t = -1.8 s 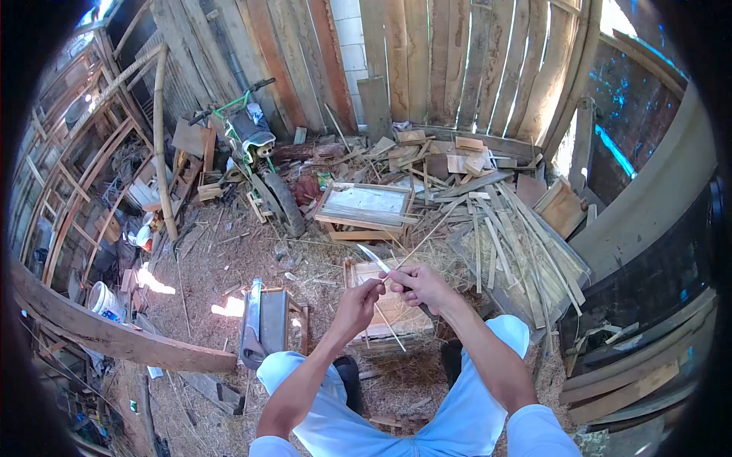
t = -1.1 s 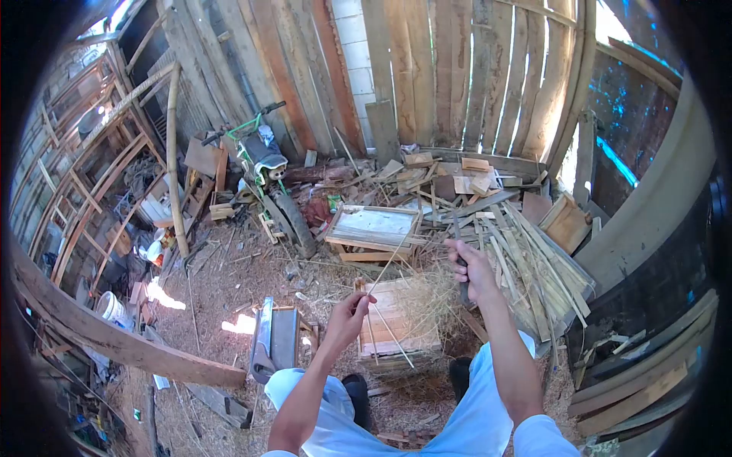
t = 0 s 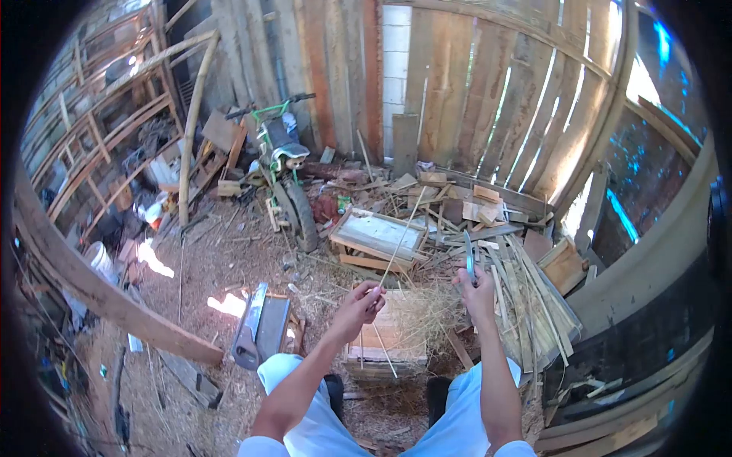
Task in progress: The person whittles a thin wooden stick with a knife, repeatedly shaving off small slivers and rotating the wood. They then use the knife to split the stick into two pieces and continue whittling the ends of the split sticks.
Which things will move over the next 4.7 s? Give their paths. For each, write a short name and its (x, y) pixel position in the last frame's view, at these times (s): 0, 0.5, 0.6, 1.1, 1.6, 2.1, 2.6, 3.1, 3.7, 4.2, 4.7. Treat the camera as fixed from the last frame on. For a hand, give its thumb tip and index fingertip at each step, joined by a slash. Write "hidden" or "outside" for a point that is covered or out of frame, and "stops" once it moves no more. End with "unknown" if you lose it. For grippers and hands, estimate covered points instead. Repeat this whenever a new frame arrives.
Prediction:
knife with dark handle: (471, 272) (455, 267) (445, 267) (404, 294) (405, 295) (477, 277) (441, 294) (422, 292) (444, 295) (469, 271) (433, 295)
thin wooden stick: (401, 240) (377, 234) (382, 234) (425, 248) (433, 260) (430, 297) (378, 280) (363, 240) (389, 277) (416, 277) (441, 283)
left hand: (378, 286)/(383, 290) (365, 280)/(374, 286) (367, 282)/(377, 286) (394, 296)/(400, 304) (396, 300)/(402, 307) (394, 321)/(394, 331) (371, 293)/(374, 302) (384, 280)/(392, 281) (382, 293)/(382, 279) (384, 303)/(385, 299) (407, 313)/(409, 313)
right hand: (463, 265)/(461, 263) (457, 269)/(449, 267) (447, 272)/(439, 269) (406, 295)/(398, 288) (410, 294)/(405, 305) (473, 263)/(463, 264) (440, 293)/(437, 288) (414, 291)/(410, 289) (432, 297)/(434, 303) (465, 274)/(460, 262) (433, 295)/(422, 291)

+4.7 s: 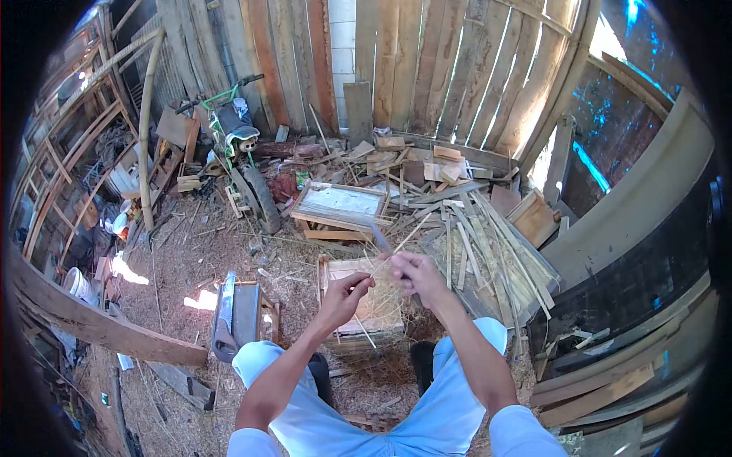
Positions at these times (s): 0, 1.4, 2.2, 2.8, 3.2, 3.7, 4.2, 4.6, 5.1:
knife with dark handle: (393, 258) (411, 238) (395, 257) (376, 268) (393, 259) (443, 239) (435, 239) (371, 277) (379, 280)
thin wooden stick: (401, 244) (383, 254) (387, 251) (388, 246) (384, 250) (375, 253) (377, 259) (385, 248) (391, 256)
left hand: (369, 280)/(373, 280) (362, 282)/(365, 290) (359, 282)/(361, 293) (350, 284)/(352, 280) (349, 287)/(351, 282) (344, 290)/(346, 288) (349, 292)/(353, 297) (361, 283)/(366, 293) (361, 290)/(363, 298)
right hand: (394, 258)/(382, 256) (415, 233)/(406, 236) (396, 256)/(390, 263) (384, 265)/(379, 272) (401, 256)/(396, 265) (436, 226)/(429, 232) (428, 229)/(422, 237) (378, 277)/(375, 286) (382, 278)/(379, 288)

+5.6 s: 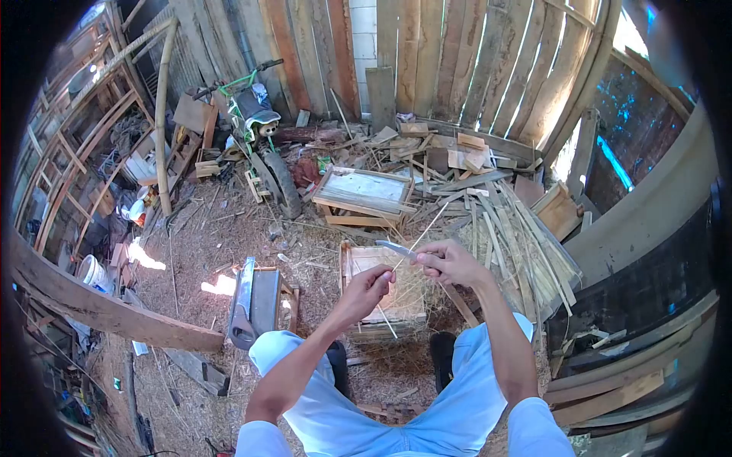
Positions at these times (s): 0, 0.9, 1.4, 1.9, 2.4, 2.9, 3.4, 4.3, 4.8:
knife with dark handle: (413, 256) (469, 229) (477, 230) (475, 226) (468, 223) (402, 275) (449, 243) (399, 278) (445, 254)
thin wooden stick: (420, 238) (430, 251) (441, 259) (441, 254) (434, 251) (427, 249) (421, 268) (425, 254) (424, 260)
left hand: (391, 271)/(395, 279) (396, 290)/(400, 302) (403, 298)/(414, 310) (405, 293)/(415, 298) (404, 290)/(413, 294) (395, 288)/(400, 289) (392, 297)/(394, 294) stops
right hand: (419, 255)/(415, 264) (460, 223)/(452, 217) (464, 230)/(461, 224) (463, 226)/(462, 224) (466, 220)/(456, 216) (405, 274)/(390, 275) (448, 237)/(436, 244) (403, 274)/(401, 288) (442, 245)/(427, 246)

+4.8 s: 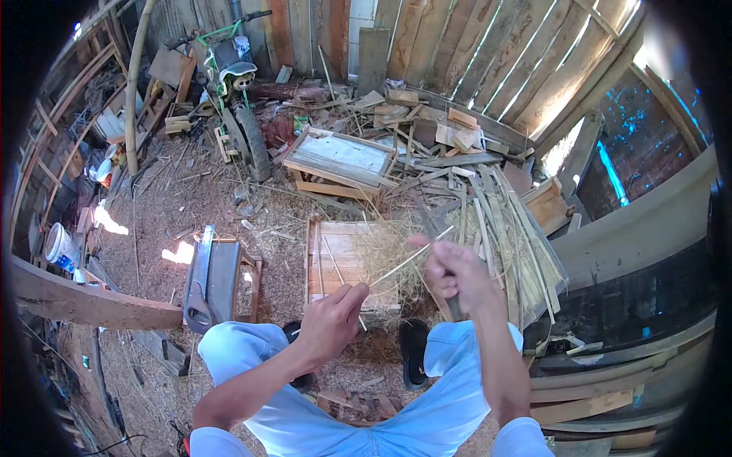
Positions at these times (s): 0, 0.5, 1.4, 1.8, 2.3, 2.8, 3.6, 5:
knife with dark handle: (438, 254) (428, 254) (401, 263) (412, 260) (501, 231) (399, 262) (397, 268) (411, 261)
thin wooden stick: (411, 258) (416, 262) (420, 252) (418, 255) (382, 250) (418, 245) (411, 252) (417, 256)
left hand: (362, 300)/(366, 291) (359, 301)/(365, 292) (366, 291)/(372, 283) (368, 294)/(372, 287) (338, 288)/(340, 283) (364, 283)/(368, 277) (360, 287)/(362, 282) (367, 290)/(368, 285)
right hand: (437, 242)/(416, 239) (446, 243)/(429, 247) (408, 261)/(389, 266) (417, 261)/(399, 263) (494, 223)/(483, 212) (403, 258)/(387, 263) (413, 262)/(395, 257) (419, 258)/(400, 262)

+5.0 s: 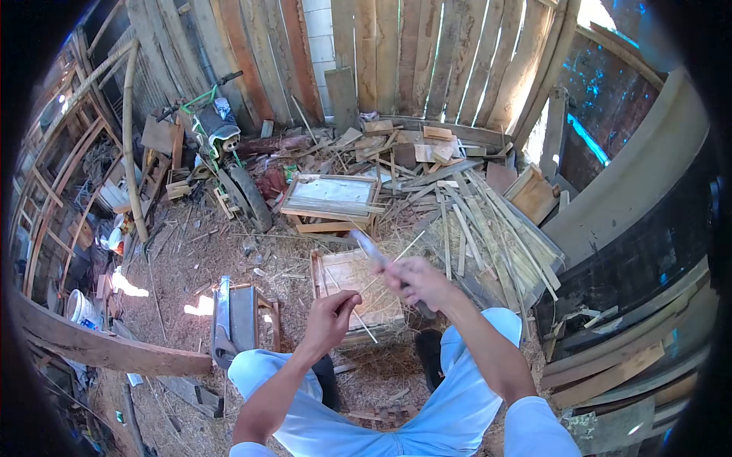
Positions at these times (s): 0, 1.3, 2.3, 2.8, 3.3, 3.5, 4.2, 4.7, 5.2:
knife with dark handle: (387, 266) (390, 251) (437, 252) (402, 251) (400, 252) (366, 284) (455, 232) (360, 278) (464, 225)
thin wooden stick: (392, 262) (369, 233) (363, 248) (379, 260) (381, 261) (391, 262) (379, 270) (386, 251) (372, 260)
left hand: (356, 298)/(357, 294) (349, 273)/(349, 271) (338, 288)/(338, 288) (347, 296)/(347, 292) (348, 297)/(349, 292) (356, 299)/(357, 296) (343, 303)/(343, 300) (357, 286)/(359, 288) (344, 298)/(347, 305)
right hand: (391, 262)/(379, 269) (396, 244)/(386, 235) (434, 233)/(423, 231) (399, 249)/(385, 253) (399, 251)/(383, 253) (373, 279)/(359, 282) (453, 217)/(440, 218) (364, 278)/(355, 285) (449, 218)/(438, 216)

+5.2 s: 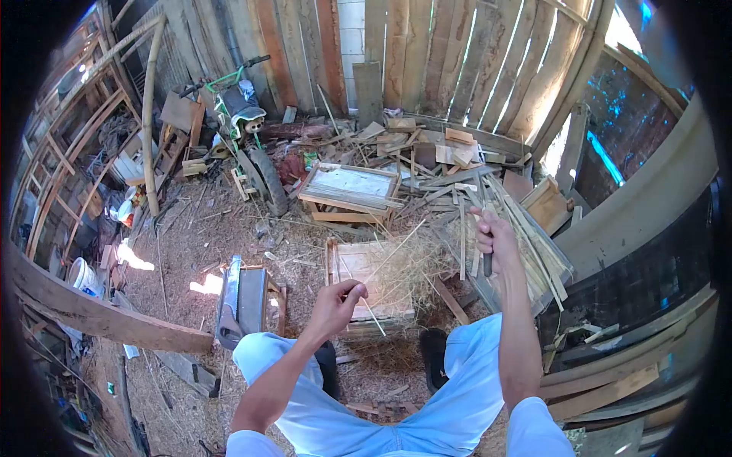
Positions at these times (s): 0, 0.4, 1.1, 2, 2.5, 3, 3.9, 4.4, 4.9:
knife with dark handle: (486, 226) (381, 281) (445, 262) (389, 279) (423, 248) (443, 252) (394, 272) (427, 258) (403, 259)
thin wooden stick: (395, 251) (409, 253) (396, 254) (414, 255) (412, 261) (398, 254) (409, 256) (401, 254) (415, 251)
left hand: (364, 286)/(365, 293) (376, 285)/(377, 295) (370, 286)/(375, 299) (380, 291)/(382, 303) (382, 291)/(381, 305) (367, 288)/(364, 291) (376, 289)/(375, 298) (369, 288)/(369, 292) (379, 286)/(379, 289)
right hand: (473, 218)/(462, 214) (385, 280)/(383, 291) (442, 246)/(429, 246) (400, 276)/(402, 290) (423, 251)/(413, 258) (440, 247)/(438, 252) (402, 269)/(390, 275) (436, 252)/(422, 250) (410, 259)/(397, 266)

